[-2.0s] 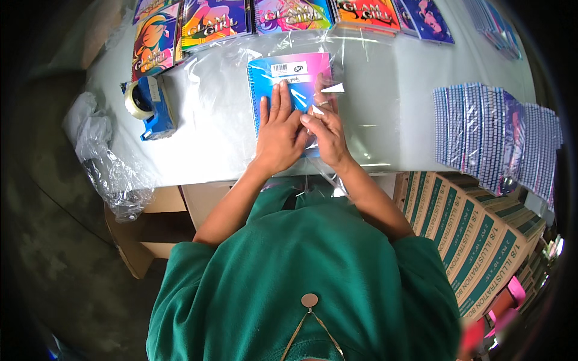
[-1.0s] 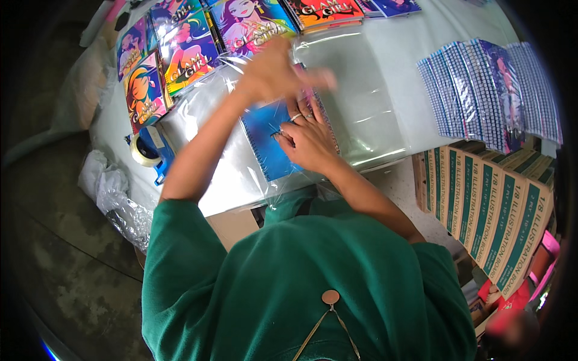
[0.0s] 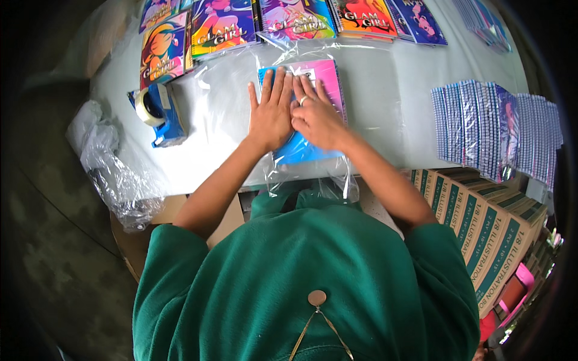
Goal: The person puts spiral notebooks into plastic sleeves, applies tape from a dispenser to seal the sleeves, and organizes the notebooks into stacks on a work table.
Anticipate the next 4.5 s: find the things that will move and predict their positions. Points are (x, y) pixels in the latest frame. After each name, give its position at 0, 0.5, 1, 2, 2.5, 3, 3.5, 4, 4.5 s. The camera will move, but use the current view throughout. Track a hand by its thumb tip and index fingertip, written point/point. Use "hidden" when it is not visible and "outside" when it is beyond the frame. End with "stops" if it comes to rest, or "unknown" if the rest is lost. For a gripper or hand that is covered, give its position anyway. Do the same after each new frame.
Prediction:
bundle of spiral notebooks with blue-pink cover: (303, 113) (303, 113) (303, 113) (303, 113) (303, 113) (292, 95) (286, 100) (286, 100) (285, 85)
clear plastic wrapping sheet: (303, 117) (305, 117) (305, 114) (306, 117) (303, 113) (292, 95) (287, 98) (284, 99) (285, 86)
left hand: (294, 104)/(288, 75) (334, 202)/(361, 191) (310, 197)/(318, 194) (137, 130)/(143, 125) (248, 110)/(224, 103) (246, 109)/(230, 74) (174, 84)/(157, 60) (191, 97)/(205, 84) (259, 116)/(220, 67)
right hand: (294, 121)/(299, 118) (299, 127)/(308, 129) (309, 130)/(300, 128) (309, 127)/(291, 84) (301, 118)/(297, 64) (326, 115)/(350, 52) (370, 51)/(374, 21) (347, 122)/(343, 95) (288, 137)/(268, 110)

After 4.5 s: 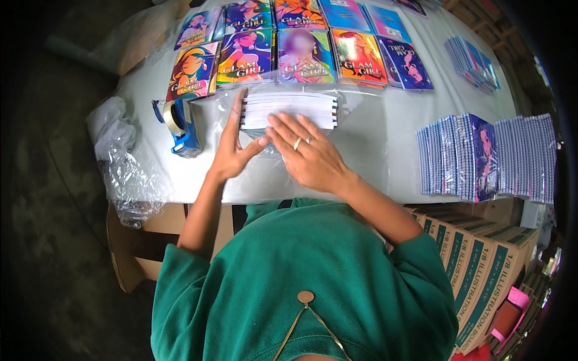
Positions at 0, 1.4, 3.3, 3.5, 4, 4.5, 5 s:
bundle of spiral notebooks with blue-pink cover: (289, 116) (287, 117) (289, 112) (280, 117) (279, 112) (311, 114) (311, 114)
clear plastic wrapping sheet: (289, 117) (282, 114) (291, 113) (282, 120) (265, 114) (299, 104) (315, 113)
left hand: (266, 135)/(243, 92) (297, 62)/(287, 38) (289, 129)/(286, 156) (284, 150)/(282, 167) (218, 136)/(229, 114) (237, 82)/(250, 103) (128, 96)/(144, 72)
right hand: (286, 156)/(274, 131) (292, 135)/(285, 116) (307, 134)/(292, 115) (292, 138)/(283, 102) (318, 136)/(336, 90) (313, 81)/(316, 76) (396, 173)/(392, 145)

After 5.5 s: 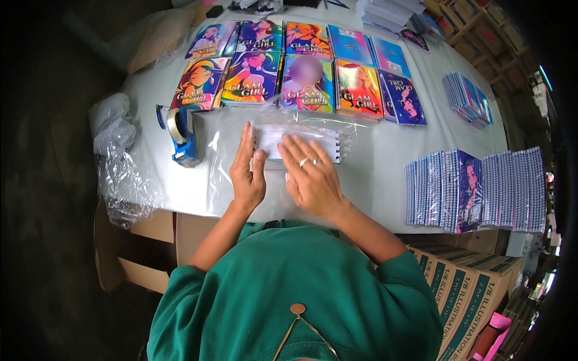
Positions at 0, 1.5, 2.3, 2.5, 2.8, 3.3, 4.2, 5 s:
bundle of spiral notebooks with blue-pink cover: (296, 146) (295, 142) (294, 144) (292, 143) (293, 142) (293, 139) (293, 139) (281, 145)
clear plastic wrapping sheet: (296, 144) (303, 137) (295, 137) (294, 138) (293, 142) (293, 139) (293, 139) (281, 145)
left hand: (261, 151)/(253, 130) (317, 171)/(309, 141) (287, 83)/(295, 78) (298, 105)/(294, 92) (293, 158)/(307, 150) (217, 159)/(217, 151) (156, 139)/(166, 138) (258, 167)/(242, 153)
right hand: (287, 174)/(284, 146) (335, 143)/(351, 125) (301, 165)/(299, 147) (297, 164)/(294, 148) (311, 152)/(322, 133) (304, 159)/(300, 155) (303, 158)/(302, 164) (291, 160)/(287, 127)

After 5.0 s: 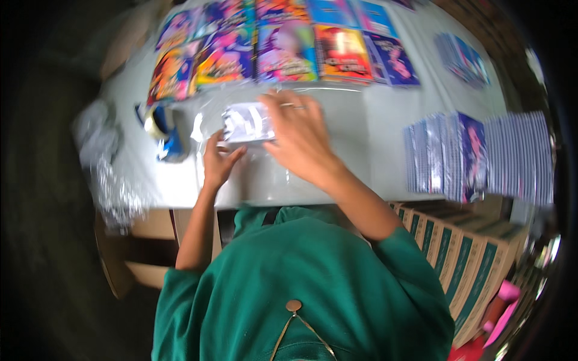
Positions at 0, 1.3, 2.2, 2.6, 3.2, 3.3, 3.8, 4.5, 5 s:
dark purple Glam Girl notebook: (394, 61) (394, 61) (386, 55) (397, 161) (346, 145) (318, 138) (308, 134) stops
red-orange Glam Girl notebook: (343, 53) (343, 53) (343, 53) (343, 53) (321, 4) (304, 14) (266, 139) stops
lime and lilac Glam Girl notebook: (286, 53) (286, 53) (286, 53) (286, 53) (286, 53) (286, 53) (286, 53) (289, 37) (299, 132)
purple and yellow Glam Girl notebook: (224, 57) (224, 57) (224, 57) (224, 57) (224, 57) (224, 57) (224, 57) (170, 42) (253, 132)

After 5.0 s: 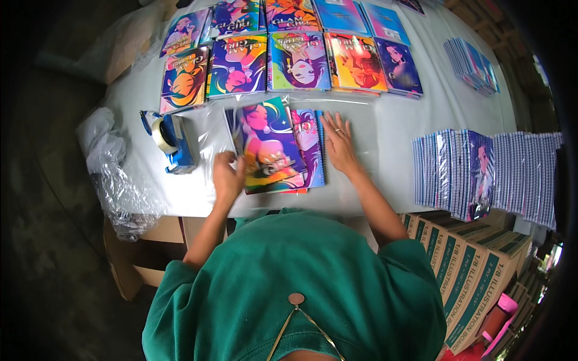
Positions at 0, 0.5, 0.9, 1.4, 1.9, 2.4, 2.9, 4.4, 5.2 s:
pink and blue Glam Girl notebook: (185, 32) (185, 32) (186, 32) outside outside (281, 151) (172, 123) hidden hidden
navy and green Glam Girl notebook: (237, 18) (237, 18) (237, 18) (237, 18) (249, 1) (251, 138) hidden hidden hidden
orange and pink Glam Girl notebook: (292, 14) (292, 14) (292, 14) outside (351, 12) outside (293, 155) hidden hidden
blue-pink spiral notebook: (341, 15) (341, 15) (341, 15) (341, 15) (338, 16) outside (324, 133) (316, 132) hidden
blue-pink spiral notebook: (387, 23) (387, 23) (387, 23) (387, 23) (387, 23) (387, 23) (387, 23) (388, 24) (268, 143)
left hand: (241, 154)/(233, 155) (299, 146)/(307, 134) (177, 37)/(157, 35) (224, 10)/(211, 17) (233, 4)/(225, 0) (252, 160)/(242, 160) (166, 166)/(175, 153) (292, 171)/(281, 145) (250, 140)/(237, 136)
right hand: (326, 136)/(322, 117) (341, 111)/(341, 95) (315, 40)/(312, 34) (283, 6)/outside (332, 25)/(336, 19) (371, 5)/outside (321, 156)/(331, 139) (400, 37)/(407, 40) (330, 113)/(346, 95)

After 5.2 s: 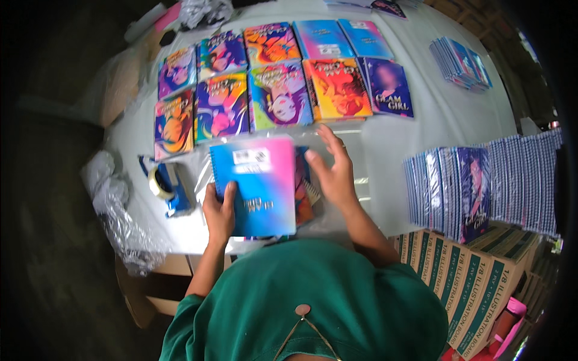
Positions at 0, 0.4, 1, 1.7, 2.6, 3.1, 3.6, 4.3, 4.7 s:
blue-pink spiral notebook: (255, 187) (268, 188) (274, 246) (280, 237) (276, 193) stops
clear plastic wrapping sheet: (280, 185) (280, 185) (280, 185) (280, 185) (280, 185) (284, 193) (282, 190) (283, 199) (282, 201)
left hand: (236, 187)/(225, 183) (263, 205)/(235, 186) (264, 249)/(238, 201) (261, 246)/(245, 189) (271, 211)/(265, 208) (223, 193)/(212, 189) (226, 193)/(204, 188) (218, 217)/(208, 209) (256, 258)/(262, 267)
right hand: (305, 157)/(321, 132) (288, 176)/(296, 167) (288, 252)/(302, 200) (301, 240)/(317, 184) (289, 204)/(306, 206) (348, 183)/(356, 180) (352, 187)/(356, 176) (350, 238)/(350, 233) (355, 247)/(344, 241)

